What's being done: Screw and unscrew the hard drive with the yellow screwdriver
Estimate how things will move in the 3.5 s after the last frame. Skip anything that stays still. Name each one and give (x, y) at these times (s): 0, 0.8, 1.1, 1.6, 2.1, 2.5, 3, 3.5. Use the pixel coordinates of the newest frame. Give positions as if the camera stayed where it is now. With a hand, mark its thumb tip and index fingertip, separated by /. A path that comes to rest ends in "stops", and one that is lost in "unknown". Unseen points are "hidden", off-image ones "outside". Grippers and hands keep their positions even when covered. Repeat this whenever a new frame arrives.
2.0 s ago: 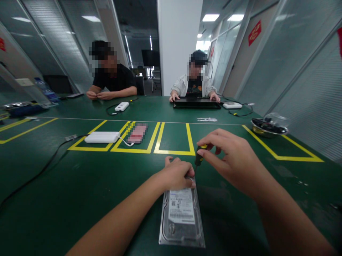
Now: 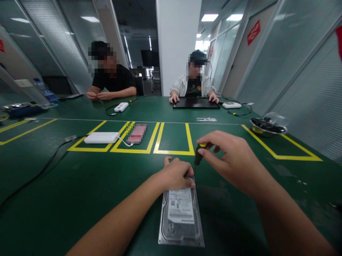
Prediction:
yellow and black screwdriver: (197, 161) (201, 163) (201, 164) (201, 163) (204, 157) (199, 153) (207, 168) (211, 172)
silver hard drive: (181, 208) (180, 207) (181, 211) (180, 208) (182, 207) (182, 206) (183, 203) (184, 200)
left hand: (194, 185)/(191, 178) (194, 185)/(190, 177) (201, 201)/(194, 190) (212, 246)/(206, 224) outside/(209, 212) outside/(209, 214) (210, 255)/(209, 211) (210, 251)/(210, 209)
right hand: (203, 149)/(198, 146) (198, 151)/(203, 149) (200, 152)/(202, 149) (201, 152)/(200, 149) (209, 148)/(204, 143) (205, 150)/(209, 151) (219, 172)/(215, 170) (219, 178)/(219, 180)

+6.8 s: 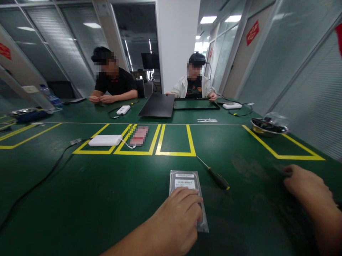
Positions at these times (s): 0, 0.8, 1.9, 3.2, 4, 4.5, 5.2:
left hand: (195, 224)/(203, 223) (196, 225)/(204, 221) (190, 201)/(194, 203) (184, 193)/(186, 195) (178, 183)/(184, 184) (177, 181)/(179, 182) (181, 182)/(179, 182)

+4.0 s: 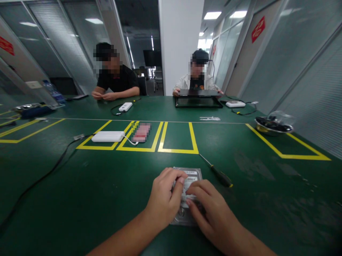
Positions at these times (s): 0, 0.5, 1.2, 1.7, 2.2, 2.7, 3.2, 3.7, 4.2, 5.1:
left hand: (182, 179)/(188, 180) (181, 177)/(183, 178) (185, 177)/(183, 178) (181, 180)/(178, 182) (180, 184)/(179, 183) (175, 179)/(176, 180) (173, 178)/(175, 181) (176, 180)/(176, 183) (174, 180)/(175, 182) (175, 188)/(177, 192)
right hand: (192, 200)/(186, 198) (181, 231)/(176, 205) (182, 229)/(177, 207) (182, 229)/(176, 207) (182, 228)/(177, 207) (182, 229)/(179, 210) (181, 229)/(178, 209) stops

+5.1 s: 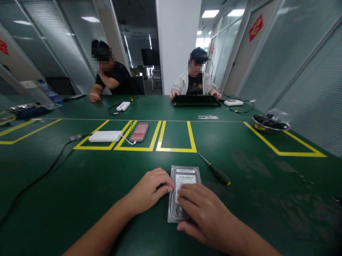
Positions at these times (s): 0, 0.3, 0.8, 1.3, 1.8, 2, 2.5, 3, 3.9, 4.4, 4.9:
right hand: (180, 228)/(176, 205) (179, 228)/(176, 206) (180, 228)/(177, 208) (179, 228)/(176, 207) (180, 229)/(177, 208) (180, 229)/(176, 207) (179, 227)/(176, 207) (179, 228)/(176, 207) (179, 229)/(176, 207) (185, 209)/(180, 195) (186, 203)/(181, 196)

